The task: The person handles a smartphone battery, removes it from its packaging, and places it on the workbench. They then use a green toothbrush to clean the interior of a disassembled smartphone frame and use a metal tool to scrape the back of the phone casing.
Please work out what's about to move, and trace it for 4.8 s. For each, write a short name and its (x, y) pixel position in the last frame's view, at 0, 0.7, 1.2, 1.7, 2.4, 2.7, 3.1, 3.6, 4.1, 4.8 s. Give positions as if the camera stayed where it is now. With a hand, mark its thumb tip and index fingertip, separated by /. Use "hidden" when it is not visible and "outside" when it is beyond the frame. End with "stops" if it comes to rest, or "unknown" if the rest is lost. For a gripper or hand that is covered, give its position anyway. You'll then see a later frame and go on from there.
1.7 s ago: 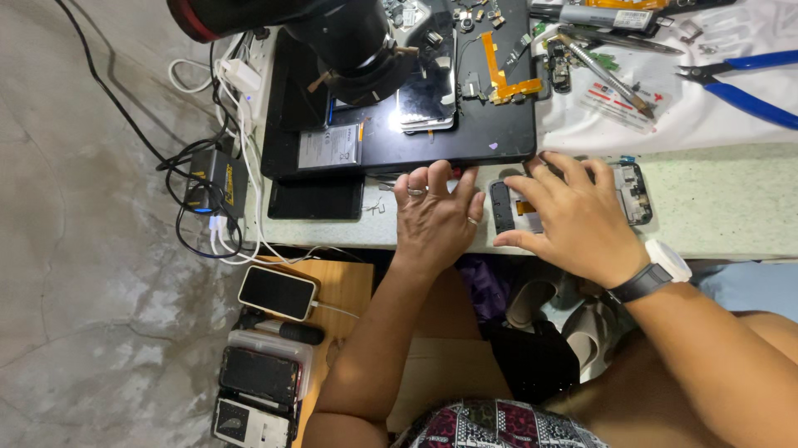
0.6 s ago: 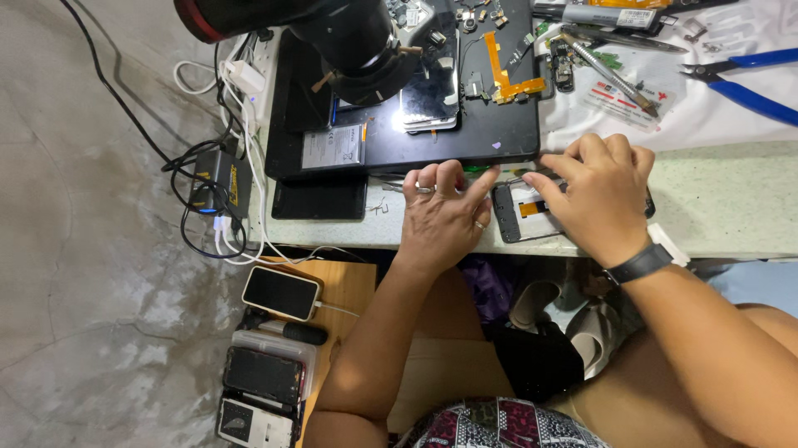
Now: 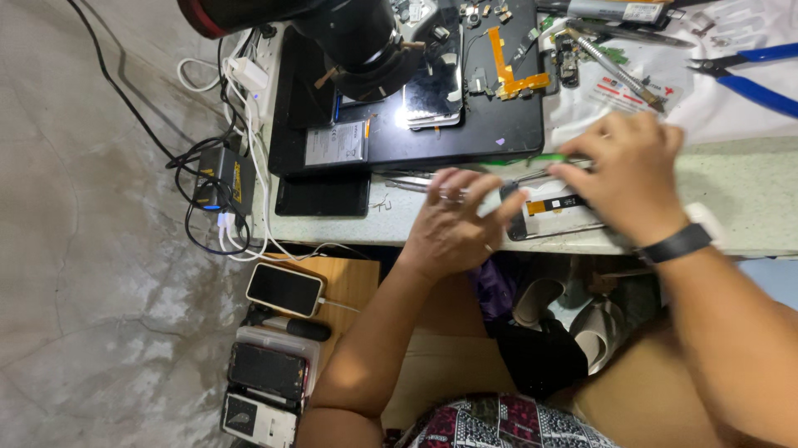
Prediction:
green toothbrush: (549, 158) (698, 126) (530, 256) (517, 237) (513, 238) (495, 257) (491, 254) (493, 250) (511, 243) (549, 260)
disassembled smartphone frame with flex cable: (574, 205) (571, 193) (571, 193) (573, 196) (566, 195) (580, 210) (592, 212) (605, 203) (588, 204) (599, 200)
left hand: (502, 217)/(520, 189) (500, 202)/(504, 174) (504, 265)/(516, 236) (500, 261)/(514, 236) (501, 256)/(507, 233) (483, 271)/(486, 252) (476, 265)/(488, 252) (475, 257)/(489, 244) (495, 255)/(511, 240) (516, 268)/(545, 255)
right hand: (551, 171)/(571, 161) (742, 171)/(744, 177) (649, 219)/(645, 202) (641, 226)/(634, 162) (629, 228)/(620, 155) (647, 242)/(625, 172) (655, 234)/(639, 184) (666, 226)/(654, 178) (653, 225)/(635, 175) (660, 222)/(645, 170)

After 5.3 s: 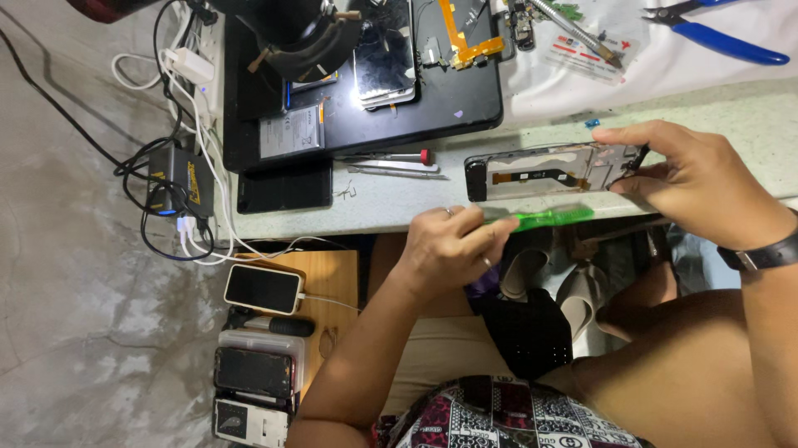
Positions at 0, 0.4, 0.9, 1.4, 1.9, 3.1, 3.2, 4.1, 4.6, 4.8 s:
green toothbrush: (519, 221) (518, 220) (466, 225) (538, 215) (535, 226) (521, 190) (520, 180) (507, 205) (500, 207) (531, 229)
left hand: (504, 222)/(512, 221) (503, 221)/(497, 227) (455, 232)/(464, 220) (522, 230)/(533, 218) (515, 231)/(524, 221) (501, 200)/(514, 191) (496, 197)/(511, 183) (496, 217)/(506, 209) (487, 219)/(499, 210) (516, 230)/(525, 222)
right hand: (618, 187)/(599, 137) (614, 191)/(600, 144) (616, 191)/(600, 142) (612, 188)/(596, 139) (613, 189)/(596, 141) (617, 189)/(588, 125) stops

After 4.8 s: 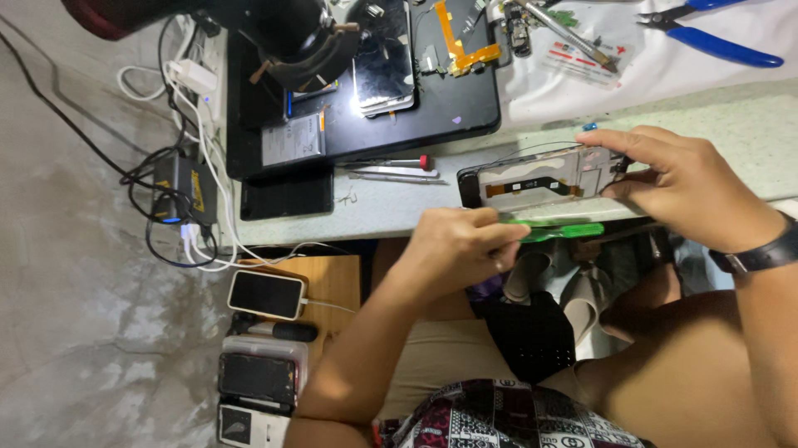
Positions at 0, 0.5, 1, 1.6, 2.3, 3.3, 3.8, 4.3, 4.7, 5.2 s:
green toothbrush: (527, 233) (511, 224) (508, 234) (533, 236) (560, 181) (446, 193) (534, 157) (539, 156) (513, 189) (491, 255)
disassembled smartphone frame with flex cable: (544, 175) (543, 183) (542, 185) (542, 168) (667, 57) (723, 35) (752, 29) (757, 31) (681, 50) (531, 155)
left hand: (513, 234)/(521, 226) (499, 235)/(506, 225) (496, 242)/(505, 229) (515, 251)/(521, 239) (550, 204)/(556, 183) (442, 207)/(442, 195) (525, 181)/(527, 162) (528, 174)/(530, 163) (512, 209)/(510, 204) (476, 262)/(473, 254)
right hand: (613, 191)/(583, 135) (620, 197)/(584, 140) (624, 196)/(581, 144) (623, 177)/(587, 131) (704, 114)/(743, 36) (728, 108)/(722, 78) (736, 110)/(736, 74) (741, 115)/(746, 73) (717, 117)/(741, 51) (590, 185)/(568, 122)

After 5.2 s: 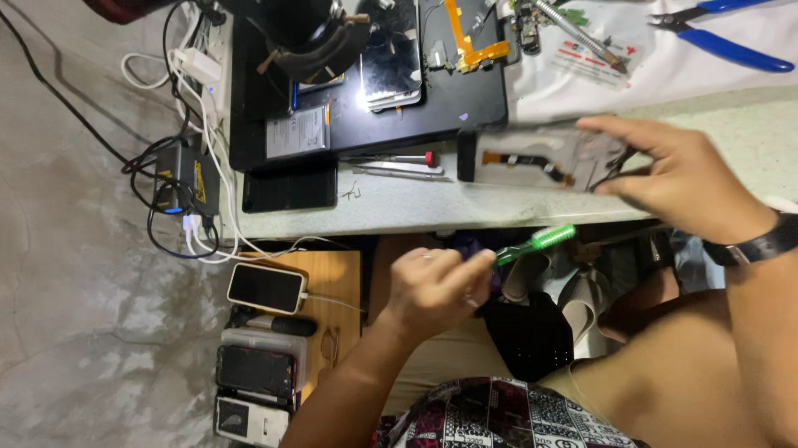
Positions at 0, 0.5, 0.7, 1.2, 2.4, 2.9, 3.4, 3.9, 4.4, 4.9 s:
green toothbrush: (501, 256) (536, 212) (542, 211) (543, 215) (548, 220) (544, 216) (541, 229) (483, 189) (529, 198) (502, 186)
disassembled smartphone frame with flex cable: (544, 157) (543, 174) (549, 176) (555, 176) (555, 176) (555, 176) (560, 170) (561, 158) (564, 158) (567, 152)
left hand: (486, 263)/(483, 255) (501, 219)/(488, 207) (509, 222)/(489, 209) (510, 224)/(489, 212) (510, 225)/(498, 208) (511, 225)/(501, 207) (523, 214)/(485, 212) (459, 212)/(472, 183) (492, 203)/(526, 182) (468, 203)/(501, 183)
right hand: (602, 189)/(583, 125) (615, 204)/(579, 137) (641, 155)/(631, 116) (622, 124)/(625, 113) (604, 156)/(616, 120) (611, 205)/(604, 134) (605, 172)/(608, 140) (614, 155)/(598, 126) (615, 150)/(603, 123) (620, 147)/(610, 119)

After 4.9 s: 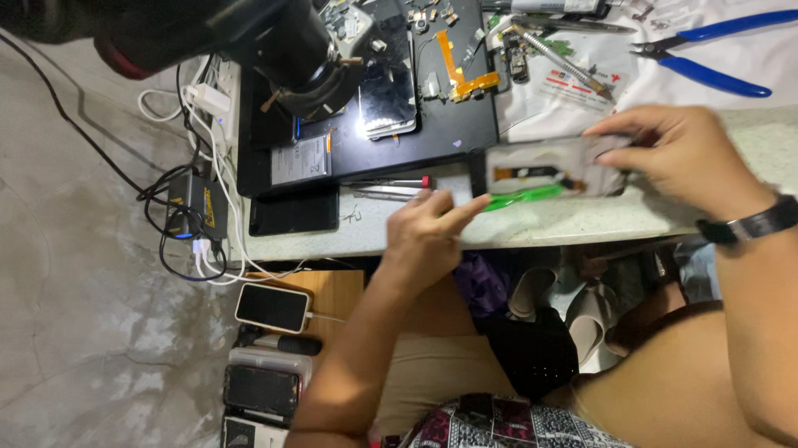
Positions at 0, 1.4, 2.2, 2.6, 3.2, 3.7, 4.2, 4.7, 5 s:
green toothbrush: (490, 203) (530, 192) (488, 217) (470, 201) (529, 161) (507, 193) (572, 197) (570, 183) (568, 201)
disassembled smartphone frame with flex cable: (550, 169) (564, 162) stops
left hand: (459, 219)/(488, 200) (484, 210)/(523, 189) (442, 219)/(479, 203) (447, 214)/(472, 200) (487, 192)/(523, 174) (485, 206)/(508, 189) (523, 207)/(566, 189) (531, 203)/(567, 191) (524, 208)/(563, 193)
right hand: (603, 163)/(592, 136) (620, 156)/(610, 126) (624, 158)/(613, 128) (624, 159)/(614, 129) (616, 159)/(606, 130) (621, 156)/(609, 127) (627, 139)/(612, 124) stops

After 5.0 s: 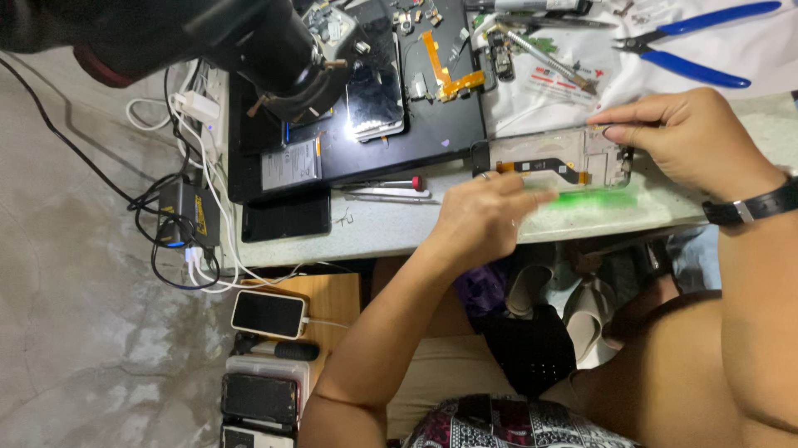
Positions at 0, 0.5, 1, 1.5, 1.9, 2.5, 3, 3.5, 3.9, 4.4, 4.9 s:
green toothbrush: (556, 198) (537, 150) (568, 166) (551, 217) (533, 201) (476, 210) (471, 188) (473, 60) (433, 129) (352, 190) (375, 179)
disassembled smartphone frame with flex cable: (552, 161) (556, 160) (555, 166) (557, 163) (549, 163) (549, 168) (549, 174) (530, 186) stops
left hand: (513, 206)/(550, 190) (487, 178)/(529, 148) (516, 176)/(558, 153) (513, 222)/(542, 209) (490, 220)/(527, 200) (454, 229)/(478, 215) (453, 211)/(465, 187) (459, 84)/(467, 64) (417, 152)/(418, 127) (333, 196)/(341, 186) (360, 190)/(362, 177)
right hand: (610, 134)/(596, 119) (633, 106)/(604, 111) (638, 93)/(601, 121) (617, 140)/(602, 117) (611, 143)/(599, 121) (610, 145)/(598, 124) (607, 151)/(594, 133) (606, 129)/(598, 112) (633, 101)/(637, 99) (607, 112)/(621, 100) (586, 183)/(579, 157)

